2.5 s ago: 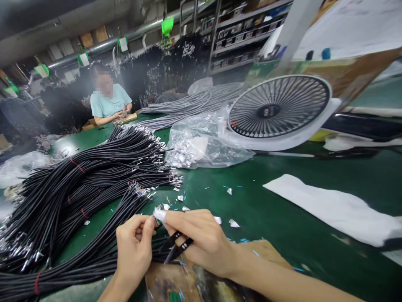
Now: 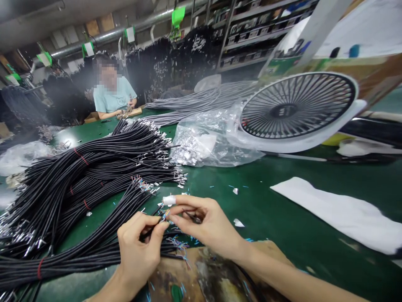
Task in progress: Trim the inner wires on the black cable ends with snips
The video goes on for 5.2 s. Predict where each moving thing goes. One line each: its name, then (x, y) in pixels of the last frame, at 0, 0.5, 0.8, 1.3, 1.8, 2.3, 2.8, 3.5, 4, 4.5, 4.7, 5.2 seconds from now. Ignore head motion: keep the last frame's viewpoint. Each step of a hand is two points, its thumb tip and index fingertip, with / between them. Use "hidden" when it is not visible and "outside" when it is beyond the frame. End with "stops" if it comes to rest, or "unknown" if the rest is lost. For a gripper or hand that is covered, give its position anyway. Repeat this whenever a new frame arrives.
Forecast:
black thread snips: (192, 218) (193, 227) (201, 208) (181, 204) (182, 198) (200, 206) (184, 221) (204, 211) (189, 208) (190, 212) (188, 206) (184, 219)
black cable with stripped end: (157, 221) (156, 222) (149, 217) hidden hidden hidden hidden hidden hidden hidden hidden hidden
black cable with stripped end: hidden hidden hidden hidden (153, 201) (159, 209) (159, 215) (159, 215) (160, 216) (162, 215) (155, 212) (154, 209)
left hand: (161, 222)/(162, 229) (164, 218)/(163, 230) (143, 203)/(148, 213) (146, 205)/(146, 207) (148, 205)/(150, 207) (158, 213)/(159, 206) (158, 214)/(161, 219) (158, 222)/(163, 224) (155, 218)/(160, 217) (161, 212)/(162, 237) (153, 205)/(154, 234) (153, 212)/(156, 211)
right hand: (168, 214)/(160, 203) (174, 218)/(160, 208) (186, 202)/(175, 199) (169, 201)/(176, 213) (172, 199)/(167, 197) (177, 202)/(169, 197) (179, 219)/(174, 225) (178, 204)/(185, 222) (170, 200)/(185, 222) (169, 203)/(182, 219) (172, 206)/(163, 197) (180, 214)/(163, 200)

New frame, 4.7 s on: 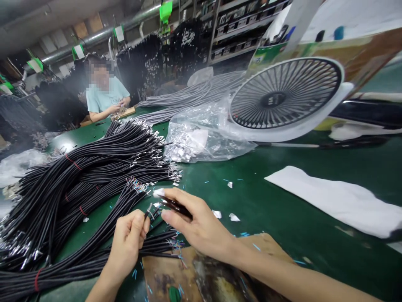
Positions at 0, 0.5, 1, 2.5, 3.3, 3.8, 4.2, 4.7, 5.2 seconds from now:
black thread snips: (177, 207) (175, 220) (175, 213) hidden hidden (180, 235) (180, 201) (175, 216) (174, 221)
black cable with stripped end: (147, 215) (146, 212) (144, 212) hidden hidden (156, 222) (150, 216) (154, 219) (152, 219)
left hand: (143, 209)/(147, 237) (145, 215)/(149, 214) (141, 213)/(146, 224) unknown
right hand: (161, 208)/(153, 199) (171, 215)/(153, 202) (162, 214)/(150, 197) unknown

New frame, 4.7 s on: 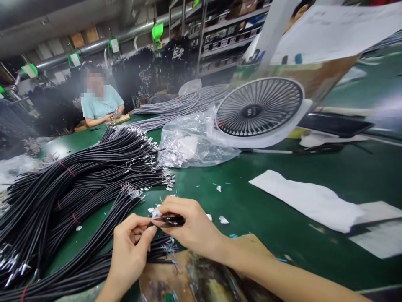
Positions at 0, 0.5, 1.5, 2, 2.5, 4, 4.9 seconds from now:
black cable with stripped end: (150, 224) (147, 224) (149, 221) (148, 223) (139, 225) (139, 225) (147, 224)
left hand: (154, 224)/(154, 228) (155, 227)/(153, 234) (145, 230)/(151, 232) (143, 229)/(146, 233) (141, 232)/(143, 230) (137, 219)/(142, 248) (150, 224)/(148, 236)
right hand: (162, 216)/(161, 225) (165, 225)/(158, 231) (159, 218)/(171, 230) (160, 220)/(171, 237) (158, 213)/(149, 218) (155, 215)/(163, 239) (165, 213)/(160, 224)

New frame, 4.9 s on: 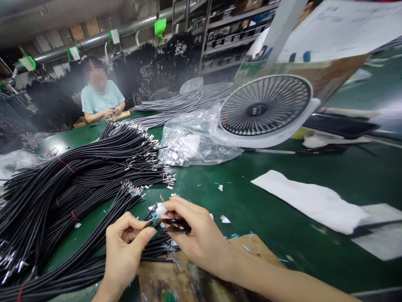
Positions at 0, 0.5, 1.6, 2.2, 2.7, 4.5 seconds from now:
black thread snips: (177, 224) (178, 216) (182, 226) (182, 225) (184, 224) (178, 212)
black cable with stripped end: (148, 223) (147, 234) (140, 227) (140, 228) (143, 224) hidden
left hand: (151, 222)/(149, 235) (147, 231)/(151, 237) (135, 228)/(142, 233) (135, 229)/(143, 228) (139, 228)/(143, 224) (157, 228)/(154, 233)
right hand: (168, 212)/(162, 223) (158, 214)/(163, 223) (155, 218)/(156, 240) (155, 218)/(156, 240) (157, 215)/(160, 237) (153, 216)/(164, 228)

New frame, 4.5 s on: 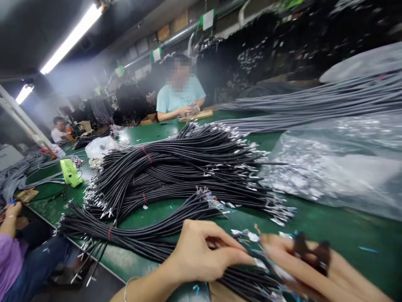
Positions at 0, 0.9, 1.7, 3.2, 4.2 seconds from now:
black thread snips: (312, 256) (314, 246) (320, 258) (329, 271) (338, 273)
black cable with stripped end: hidden (252, 239) (233, 228) (241, 234) (243, 234)
left hand: (264, 255)/(249, 256) (249, 240)/(242, 251) (237, 230)/(234, 240) (237, 235)/(247, 243) (237, 236)/(247, 243)
right hand: (252, 237)/(266, 260) (274, 236)/(296, 265) (284, 235)/(258, 233) (278, 235)/(267, 258) (285, 236)/(273, 263)

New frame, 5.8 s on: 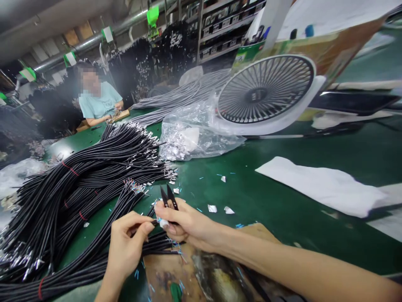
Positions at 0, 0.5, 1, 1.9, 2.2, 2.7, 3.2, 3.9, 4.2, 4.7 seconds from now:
black thread snips: (170, 203) (200, 169) (193, 180) (179, 199) (178, 224) (176, 207) (166, 218) (178, 204) (182, 200) (194, 166)
left hand: (154, 222)/(158, 228) (150, 219)/(152, 234) (152, 222)/(152, 234) (147, 218)/(152, 230) (150, 219)/(152, 237) (149, 215)/(152, 242) (154, 220)/(159, 234) (159, 236)/(161, 246) (164, 234)/(166, 238) (158, 223)/(161, 235)
right hand: (153, 206)/(168, 219) (176, 167)/(181, 184) unknown

